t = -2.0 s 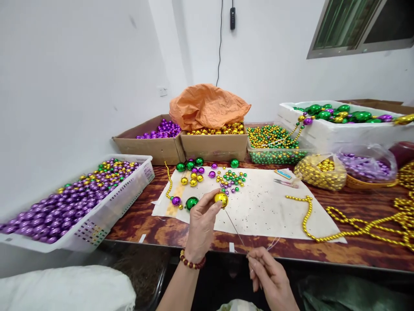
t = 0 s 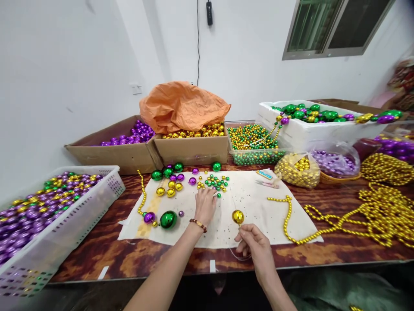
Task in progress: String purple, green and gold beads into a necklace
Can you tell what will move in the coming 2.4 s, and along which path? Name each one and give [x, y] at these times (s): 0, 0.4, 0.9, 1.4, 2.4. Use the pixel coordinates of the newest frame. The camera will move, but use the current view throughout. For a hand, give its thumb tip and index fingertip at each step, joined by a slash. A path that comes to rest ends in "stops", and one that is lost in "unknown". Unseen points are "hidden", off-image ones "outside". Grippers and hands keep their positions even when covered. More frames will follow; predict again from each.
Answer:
long beading needle: [237, 210] [236, 206] [224, 208] [223, 209] [216, 214]
medium gold bead: [237, 217] [238, 213] [229, 217] [228, 216] [221, 220]
left hand: [216, 196]/[219, 193] [220, 193]/[224, 190] [207, 182]/[212, 181] [208, 184]/[210, 182] [204, 187]/[206, 184]
right hand: [242, 227]/[242, 230] [242, 221]/[242, 227] [236, 223]/[235, 232] [234, 222]/[234, 232] [228, 225]/[228, 235]

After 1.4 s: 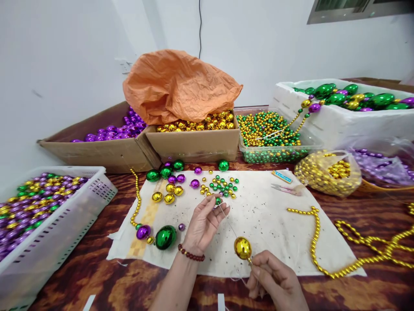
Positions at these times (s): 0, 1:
long beading needle: [235, 235] [226, 238]
medium gold bead: [243, 248] [233, 247]
right hand: [254, 263]/[252, 273] [242, 258]/[242, 269]

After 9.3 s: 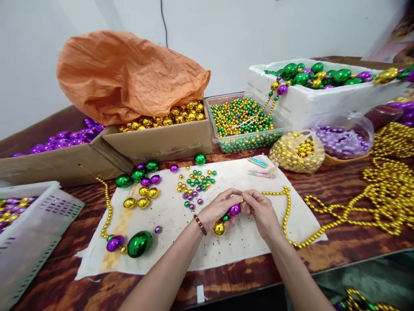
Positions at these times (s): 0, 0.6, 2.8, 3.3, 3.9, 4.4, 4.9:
long beading needle: [238, 202] [247, 198] hidden hidden [231, 193] [242, 164] [258, 172]
medium gold bead: [219, 228] [220, 226] [162, 242] stops
small green bead: [225, 218] [226, 216] [173, 236] stops
medium purple bead: [234, 209] [235, 210] [184, 235] stops
small gold bead: hidden [243, 204] [196, 235] stops
large green bead: [123, 181] [123, 181] [123, 181] [124, 182] [156, 202] [217, 219] [235, 211]
left hand: [243, 197]/[247, 194] [245, 200]/[249, 206] [132, 190]/[133, 182] [123, 181]/[119, 181] [136, 206]/[146, 190] [216, 235]/[215, 206] [235, 223]/[232, 200]
right hand: [244, 192]/[243, 197] [252, 191]/[251, 194] unknown

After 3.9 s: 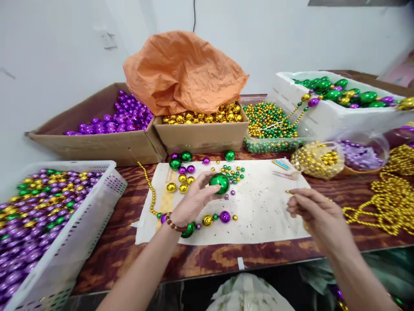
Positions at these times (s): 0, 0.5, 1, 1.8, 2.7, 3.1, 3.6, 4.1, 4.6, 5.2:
long beading needle: [290, 183] [294, 162] [303, 170] [288, 201] [272, 203] [276, 204] [279, 204] [275, 193] [268, 199] [263, 205]
large green bead: [219, 184] [269, 202] [282, 199] [261, 174] [262, 168] [276, 186] [282, 195] [275, 199] [267, 209] [265, 215]
left hand: [217, 184]/[218, 173] [281, 212]/[276, 191] [292, 206]/[290, 189] [272, 176]/[266, 164] [269, 164]/[266, 154] [282, 188]/[277, 171] [289, 198]/[283, 178] [288, 198]/[276, 184] [230, 193]/[233, 191] [250, 180]/[252, 176]
right hand: [299, 195]/[296, 191] [293, 186]/[287, 185] [296, 188]/[291, 187] [302, 226]/[291, 225] [291, 227]/[280, 229] [287, 220]/[278, 224] [289, 223]/[280, 227] [291, 219]/[284, 220] [282, 221]/[278, 226] [287, 227]/[283, 237]

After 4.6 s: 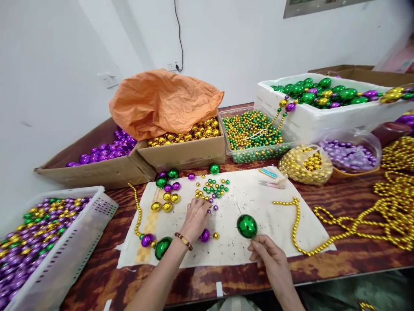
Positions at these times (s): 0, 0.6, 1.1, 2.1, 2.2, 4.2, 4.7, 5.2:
long beading needle: [243, 217] [235, 224] [235, 227] [236, 224] [238, 220] hidden hidden [285, 202]
large green bead: [246, 226] [241, 235] [242, 237] [240, 231] [238, 223] hidden hidden [223, 241]
small lilac bead: hidden [216, 200] [214, 200] [225, 205] [234, 208] hidden hidden [238, 237]
partly strung bead necklace: [148, 240] [148, 240] [148, 240] [148, 240] [148, 240] [154, 235] [150, 237] [154, 234]
left hand: [208, 211]/[212, 209] [213, 200]/[217, 195] [212, 198]/[218, 196] [225, 204]/[228, 199] [234, 206]/[237, 205] [240, 235]/[239, 235] [238, 241]/[238, 240] [176, 189]/[177, 188]
right hand: [256, 241]/[254, 247] [255, 250]/[254, 261] [258, 253]/[257, 263] [254, 247]/[252, 257] [249, 240]/[248, 249] unknown

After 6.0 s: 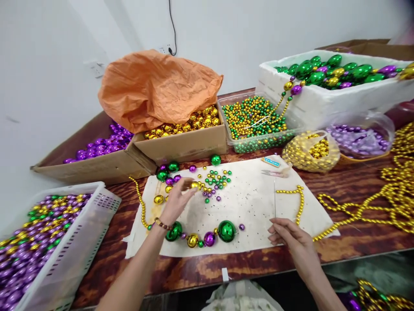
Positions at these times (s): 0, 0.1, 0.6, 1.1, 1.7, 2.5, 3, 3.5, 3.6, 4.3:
long beading needle: [275, 199] [269, 200] [258, 208] [250, 221] [249, 221] [253, 221] [254, 201] [251, 203] [253, 203] [254, 209]
medium gold bead: [195, 186] [220, 195] [240, 195] [238, 191] [241, 192] [248, 199] [256, 206] [256, 215] [258, 216] [258, 219]
left hand: [197, 190]/[197, 183] [218, 196]/[220, 188] [240, 200]/[239, 187] [235, 192]/[235, 181] [237, 191]/[238, 181] [244, 201]/[244, 189] [259, 207]/[257, 196] [219, 186]/[221, 186] [223, 187]/[224, 187] [240, 190]/[242, 186]
right hand: [276, 225]/[272, 222] [273, 227]/[268, 221] [271, 237]/[262, 233] [266, 255]/[259, 248] [264, 253]/[257, 247] [265, 246]/[256, 241] [266, 229]/[261, 226] [266, 227]/[263, 230] [266, 228]/[264, 230] [269, 232]/[265, 235]

